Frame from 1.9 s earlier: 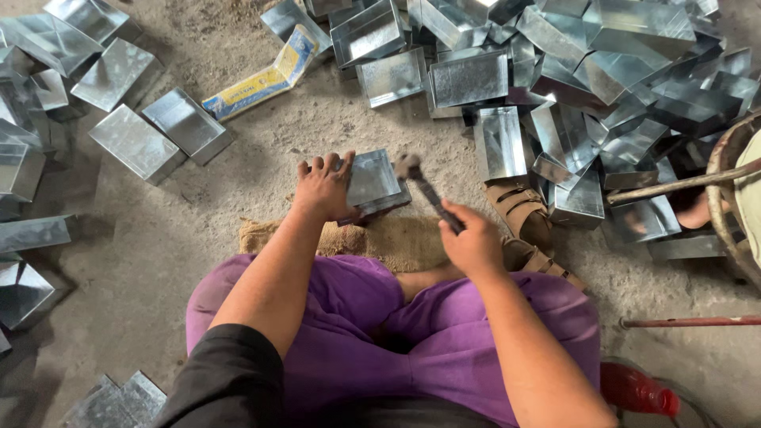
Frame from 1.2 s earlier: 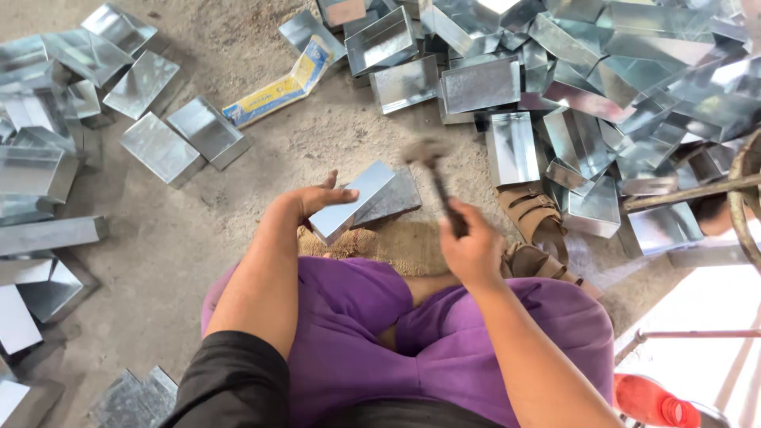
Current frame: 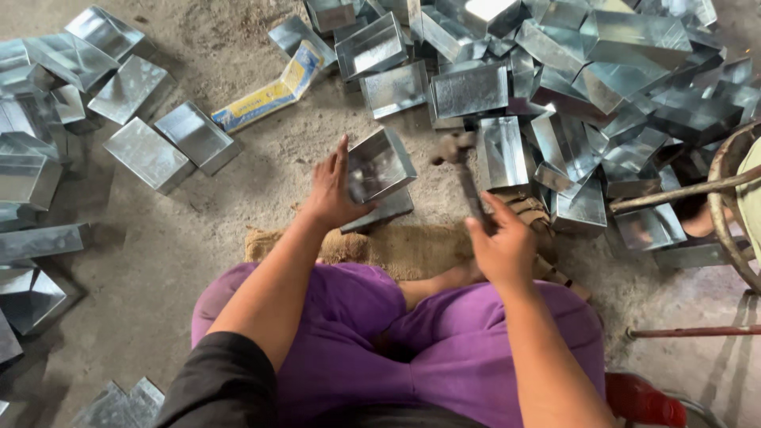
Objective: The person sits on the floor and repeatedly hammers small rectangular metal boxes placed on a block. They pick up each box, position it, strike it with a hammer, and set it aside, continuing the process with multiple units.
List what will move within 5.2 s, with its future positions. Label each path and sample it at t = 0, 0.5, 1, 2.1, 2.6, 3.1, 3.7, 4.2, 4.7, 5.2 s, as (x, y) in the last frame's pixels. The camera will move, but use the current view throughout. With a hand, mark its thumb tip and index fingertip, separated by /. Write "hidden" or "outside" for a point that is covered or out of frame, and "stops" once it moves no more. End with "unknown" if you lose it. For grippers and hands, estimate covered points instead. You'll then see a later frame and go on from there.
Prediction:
ball-peen hammer: (466, 178) (495, 181) (432, 193) (453, 186) (443, 182) (419, 196) (441, 182) (450, 179) (449, 182) (421, 197)
rectangular sheet-metal box: (377, 165) (373, 160) (373, 160) (346, 198) (349, 180) (348, 177) (350, 179) (361, 209) (353, 199) (345, 183)
left hand: (376, 208)/(341, 134) (380, 205)/(344, 142) (382, 205)/(345, 139) (343, 216)/(327, 156) (377, 190)/(339, 143) (384, 206)/(348, 149) (373, 179)/(341, 147) (381, 229)/(359, 160) (367, 236)/(356, 165) (351, 216)/(349, 148)
right hand: (468, 215)/(483, 189) (482, 225)/(496, 215) (446, 227)/(454, 208) (452, 219)/(464, 197) (449, 223)/(460, 201) (435, 220)/(439, 202) (444, 219)/(454, 198) (449, 216)/(458, 196) (453, 216)/(467, 194) (433, 223)/(440, 206)

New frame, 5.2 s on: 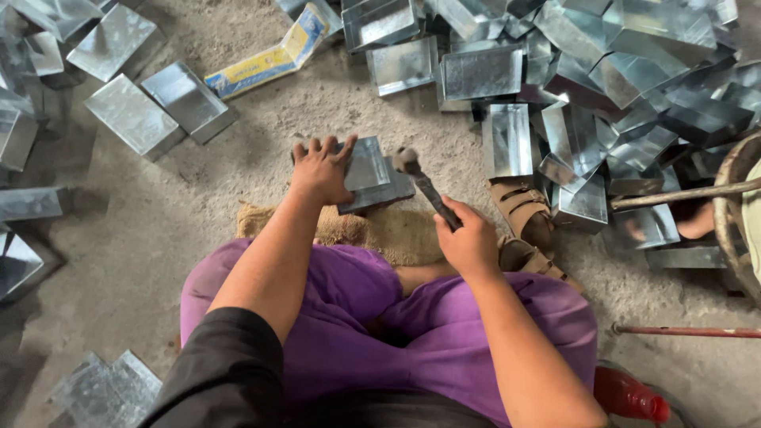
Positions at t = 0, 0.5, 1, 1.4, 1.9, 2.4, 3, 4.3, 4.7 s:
ball-peen hammer: (426, 187) (413, 192) (448, 176) (507, 137) (685, 240) (433, 183) (447, 171) (460, 159) (479, 176)
rectangular sheet-metal box: (347, 168) (342, 169) (364, 177) (400, 167) (392, 172) (355, 172) (357, 171) (391, 182) (359, 177)
left hand: (350, 202)/(353, 132) (347, 203)/(353, 134) (351, 158)/(346, 158) (376, 166)/(377, 145) (375, 164)/(382, 143) (363, 162)/(373, 162) (364, 161)/(375, 152) (373, 167)/(369, 148) (376, 167)/(362, 143)
right hand: (435, 214)/(444, 197) (426, 216)/(430, 196) (452, 212)/(463, 190) (501, 194)/(518, 170) (671, 223)/(671, 224) (435, 212)/(439, 181) (446, 202)/(459, 178) (460, 194)/(472, 166) (474, 208)/(488, 182)

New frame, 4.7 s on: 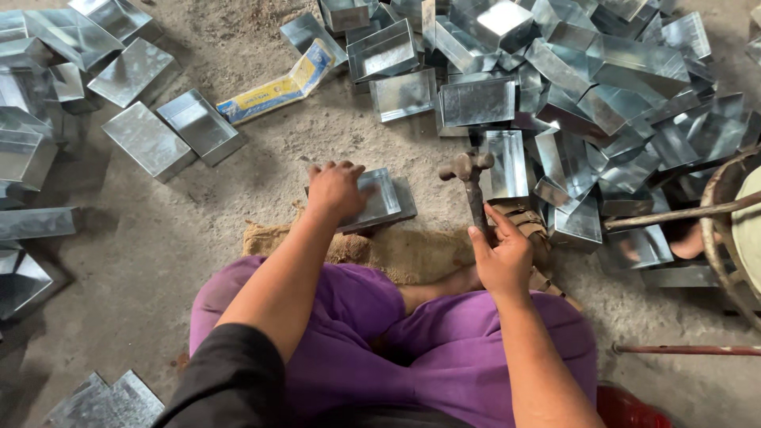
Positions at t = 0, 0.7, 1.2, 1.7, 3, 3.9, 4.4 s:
ball-peen hammer: (474, 197) (483, 195) (418, 215) (434, 211) (449, 205) stops
rectangular sheet-metal box: (359, 199) (348, 217) (336, 217) (344, 212) (365, 193) (357, 200) (350, 194)
left hand: (376, 189)/(362, 167) (360, 219)/(337, 176) (346, 211)/(328, 191) (354, 219)/(332, 171) (361, 224)/(349, 152) (380, 204)/(354, 167) (366, 200)/(354, 162)
right hand: (470, 228)/(483, 203) (477, 226)/(487, 209) (425, 241)/(431, 222) (435, 240)/(445, 218) (452, 236)/(461, 217) (448, 224)/(457, 207) (450, 228)/(457, 211)

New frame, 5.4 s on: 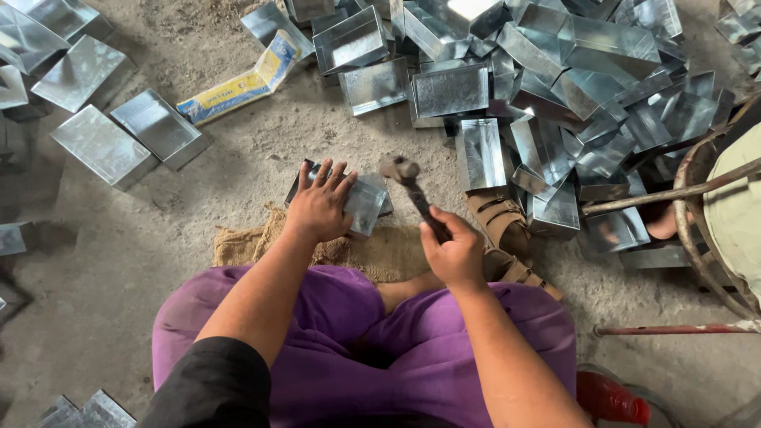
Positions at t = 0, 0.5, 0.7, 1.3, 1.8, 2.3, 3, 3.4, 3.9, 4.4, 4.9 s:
ball-peen hammer: (419, 199) (429, 189) (427, 191) (425, 191) (400, 207) (389, 219) (391, 203) (403, 199) (392, 203) (412, 211) (402, 216)
rectangular sheet-metal box: (339, 200) (336, 198) (328, 194) (326, 192) (325, 194) (324, 199) (335, 211) (314, 201) (321, 198) (399, 237) hidden
left hand: (346, 215)/(352, 171) (361, 211)/(349, 166) (332, 206)/(311, 154) (339, 230)/(322, 159) (342, 234)/(326, 165) (343, 237)/(325, 168) (327, 257)/(321, 178) (333, 236)/(300, 176) (337, 234)/(308, 172) (383, 272)/(408, 200) outside
right hand: (424, 223)/(431, 209) (429, 218)/(438, 204) (428, 220)/(437, 205) (427, 219)/(440, 197) (409, 230)/(415, 215) (400, 238)/(406, 222) (394, 230)/(396, 213) (414, 230)/(415, 206) (405, 234)/(406, 213) (391, 245)/(391, 221) (396, 249)/(401, 215)

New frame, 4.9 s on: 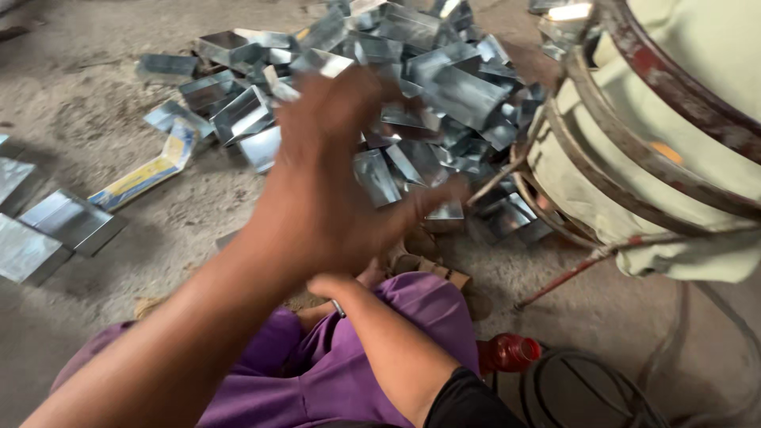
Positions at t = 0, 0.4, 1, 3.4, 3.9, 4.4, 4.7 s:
rectangular sheet-metal box: hidden hidden hidden outside (28, 396) (98, 355) (98, 355)
rectangular sheet-metal box: hidden hidden hidden hidden (63, 352) (23, 326) (23, 326)
left hand: (453, 199)/(412, 111) outside outside outside (131, 384)/(53, 359) outside outside

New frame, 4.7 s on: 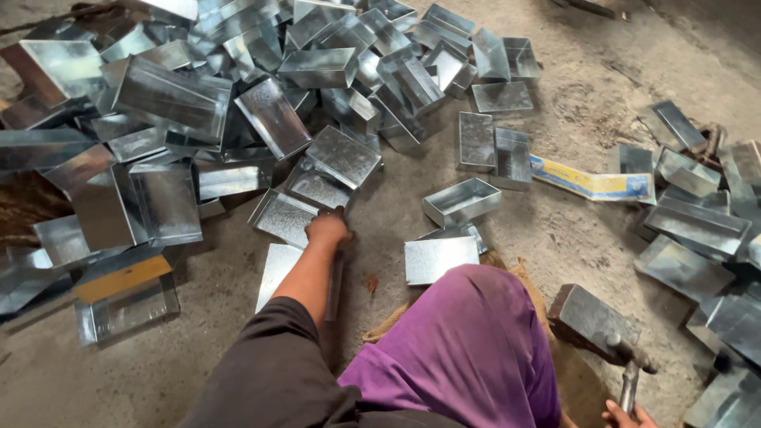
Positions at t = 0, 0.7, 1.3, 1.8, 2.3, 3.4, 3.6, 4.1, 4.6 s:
ball-peen hammer: hidden (626, 382) (596, 387) (584, 381) (690, 390) outside outside (655, 353) (675, 368)
rectangular sheet-metal box: (285, 219) (375, 257) (390, 249) stops
rectangular sheet-metal box: (319, 187) (398, 221) (402, 215) stops
rectangular sheet-metal box: (344, 156) (344, 156) (403, 184) (453, 167) (604, 283) (619, 299) (590, 283) (586, 281) (577, 281)
left hand: (354, 233)/(335, 208) (447, 265)/(427, 248) (388, 192)/(391, 176) (431, 159)/(437, 146) (573, 259)/(571, 247) (595, 277)/(606, 270) (576, 272)/(594, 277) (579, 271)/(585, 273) (574, 271)/(577, 263)

